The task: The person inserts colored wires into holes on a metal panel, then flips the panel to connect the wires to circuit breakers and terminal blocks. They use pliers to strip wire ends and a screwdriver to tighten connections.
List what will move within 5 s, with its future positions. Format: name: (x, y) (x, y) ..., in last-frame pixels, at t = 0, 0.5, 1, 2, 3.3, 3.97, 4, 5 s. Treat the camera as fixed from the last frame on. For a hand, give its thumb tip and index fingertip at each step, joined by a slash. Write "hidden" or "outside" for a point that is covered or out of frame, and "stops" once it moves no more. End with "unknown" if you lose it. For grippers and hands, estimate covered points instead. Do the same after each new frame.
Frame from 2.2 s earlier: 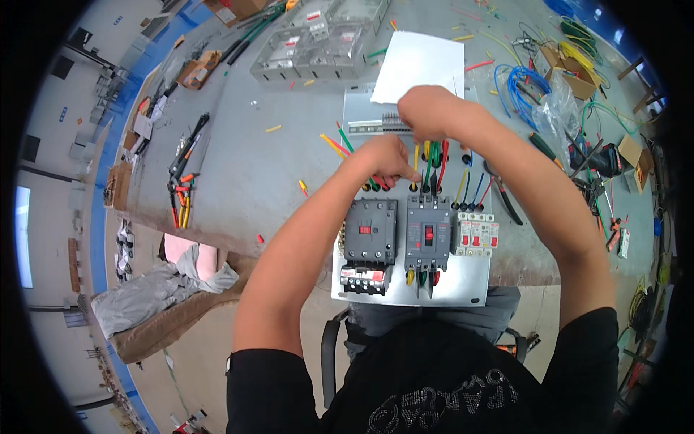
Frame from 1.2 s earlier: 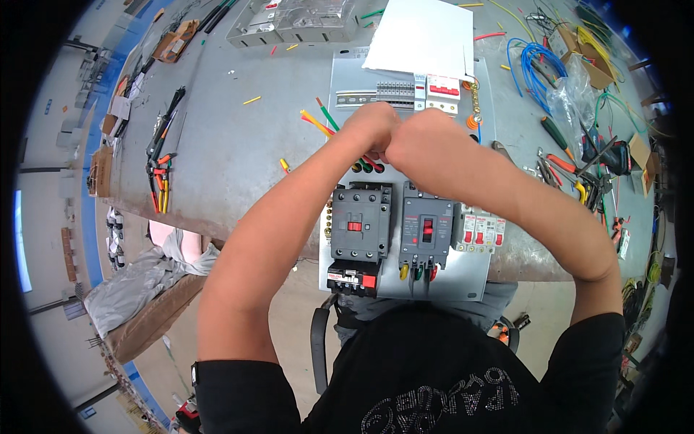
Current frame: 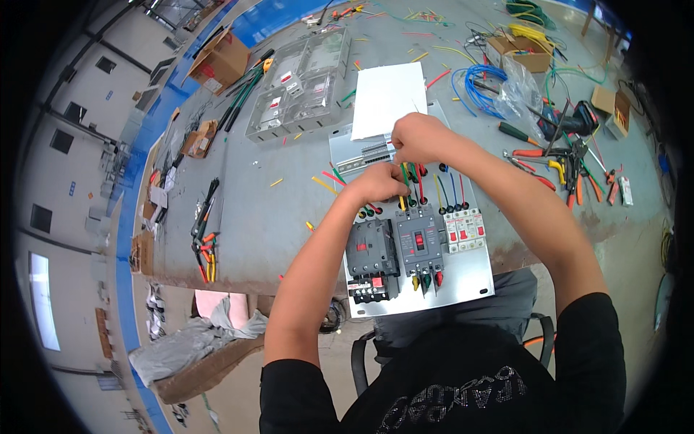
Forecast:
long yellow wire: (324, 184) (324, 184) (324, 184) (324, 184) (324, 184) (324, 184) (324, 184) (341, 184)
long green wire: (337, 174) (337, 174) (337, 174) (337, 174) (337, 174) (337, 174) (337, 174) (359, 195)
long red wire: (332, 178) (332, 178) (332, 178) (332, 178) (332, 178) (332, 178) (332, 178) (354, 185)
short green wire: (404, 174) (405, 169) (408, 175) (414, 187) stops
left hand: (406, 195)/(400, 193) (408, 198)/(395, 193) (405, 192)/(392, 186) (408, 176)/(403, 174) (417, 169)/(411, 170) (429, 217)/(426, 195) (425, 208)/(422, 190) (363, 206)/(364, 202)
right hand: (400, 162)/(407, 152) (396, 157)/(402, 148) (405, 168)/(404, 166) (443, 161)/(442, 153) (417, 190)/(430, 186) (424, 184)/(427, 183) (424, 183)/(427, 181) (346, 190)/(351, 174)

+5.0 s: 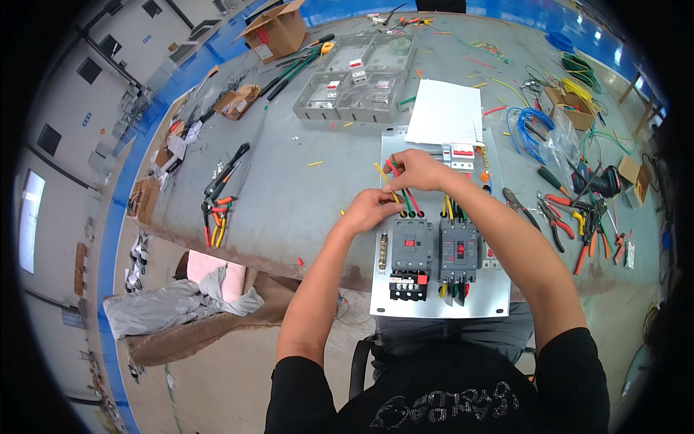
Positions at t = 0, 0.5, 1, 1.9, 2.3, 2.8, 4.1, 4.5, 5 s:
long yellow wire: (387, 182) (396, 181) (397, 178) (383, 186) (390, 198) (399, 202) (387, 213) stops
long green wire: (404, 197) (402, 192) (399, 187) (362, 189) (362, 189) hidden (398, 185) (402, 194) (415, 202)
left hand: (399, 209)/(399, 206) (405, 200)/(404, 205) (407, 195)/(408, 201) (408, 194)/(408, 194) (408, 195)/(410, 192) (409, 196)/(411, 193) (411, 203)/(413, 198) (412, 203)/(414, 201) (415, 200)/(418, 197)
right hand: (390, 190)/(395, 175) (398, 179)/(407, 170) (402, 172)/(403, 163) (414, 188)/(396, 175) (429, 214)/(402, 205) (424, 200)/(406, 185) (418, 200)/(415, 196) (418, 224)/(417, 217) (421, 194)/(421, 189)

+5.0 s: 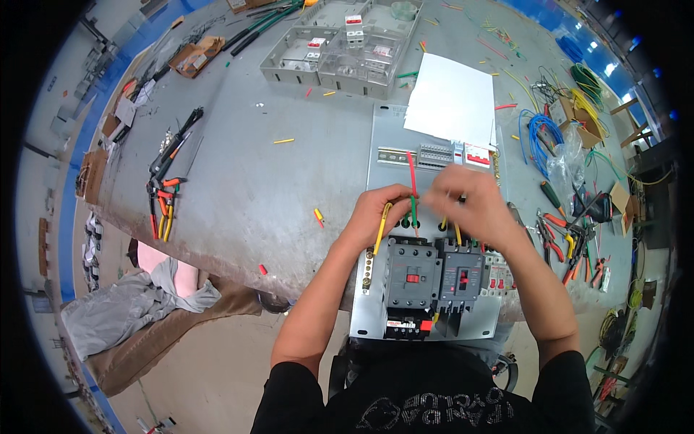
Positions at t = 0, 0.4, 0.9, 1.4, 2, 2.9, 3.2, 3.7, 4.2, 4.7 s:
black-handled pliers: (517, 218) (517, 218) (517, 218) (517, 218) (517, 218) (534, 217) (575, 230) (500, 240) (466, 246) (472, 232)
long yellow wire: (383, 225) (380, 217) (381, 217) (380, 220) (358, 215) (381, 222) (390, 228) (407, 224) (418, 226) (395, 229)
long green wire: (414, 210) (406, 208) (400, 206) (400, 207) (381, 204) (395, 217) (408, 219) (421, 221) (430, 224) (415, 214)
long red wire: (412, 176) (420, 178) (417, 209) (417, 228) (396, 201) (403, 212) (414, 221) (429, 225) (439, 230) (424, 219)
left hand: (409, 202)/(412, 197) (418, 200)/(419, 197) (416, 201)/(421, 201) (414, 204)/(421, 199) (367, 198)/(373, 193) (412, 202)/(424, 188) (423, 206)/(434, 198) (430, 206)/(440, 202) (437, 208)/(447, 206) (390, 211)/(417, 191)
right hand: (429, 208)/(428, 199) (422, 176)/(421, 171) (440, 222)/(421, 216) (439, 230)/(421, 221) (530, 253)/(543, 230) (544, 228)/(536, 224) (572, 233)/(550, 228) (503, 263)/(492, 247) (477, 263)/(485, 260) (484, 251)/(477, 239)

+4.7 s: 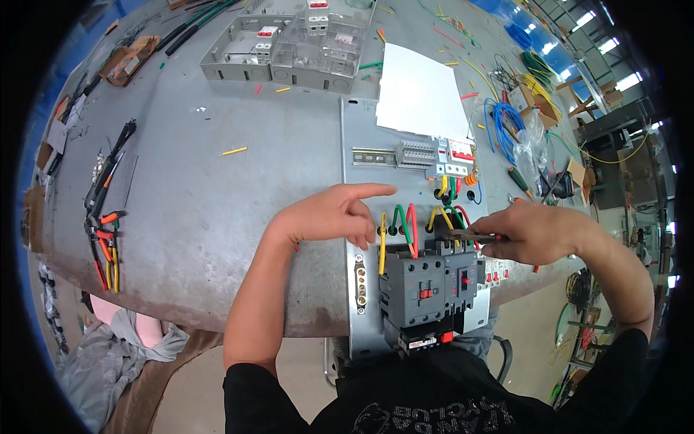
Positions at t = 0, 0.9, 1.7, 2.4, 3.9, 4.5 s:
black-handled pliers: (475, 235) (460, 242) (454, 247) (460, 247) (465, 248) (464, 240)
long yellow wire: (383, 241) (409, 232) (414, 234) (417, 235) (383, 245) (383, 245)
long green wire: (402, 221) (414, 225) (419, 225) (424, 227) (409, 241) (412, 236)
long red wire: (413, 226) (420, 226) (423, 222) (427, 225) (413, 249) (433, 238)
left hand: (377, 222)/(398, 195) (425, 219)/(423, 216) (427, 217)/(402, 215) (430, 219)/(405, 219) (416, 237)/(407, 238) (437, 227)/(428, 233)

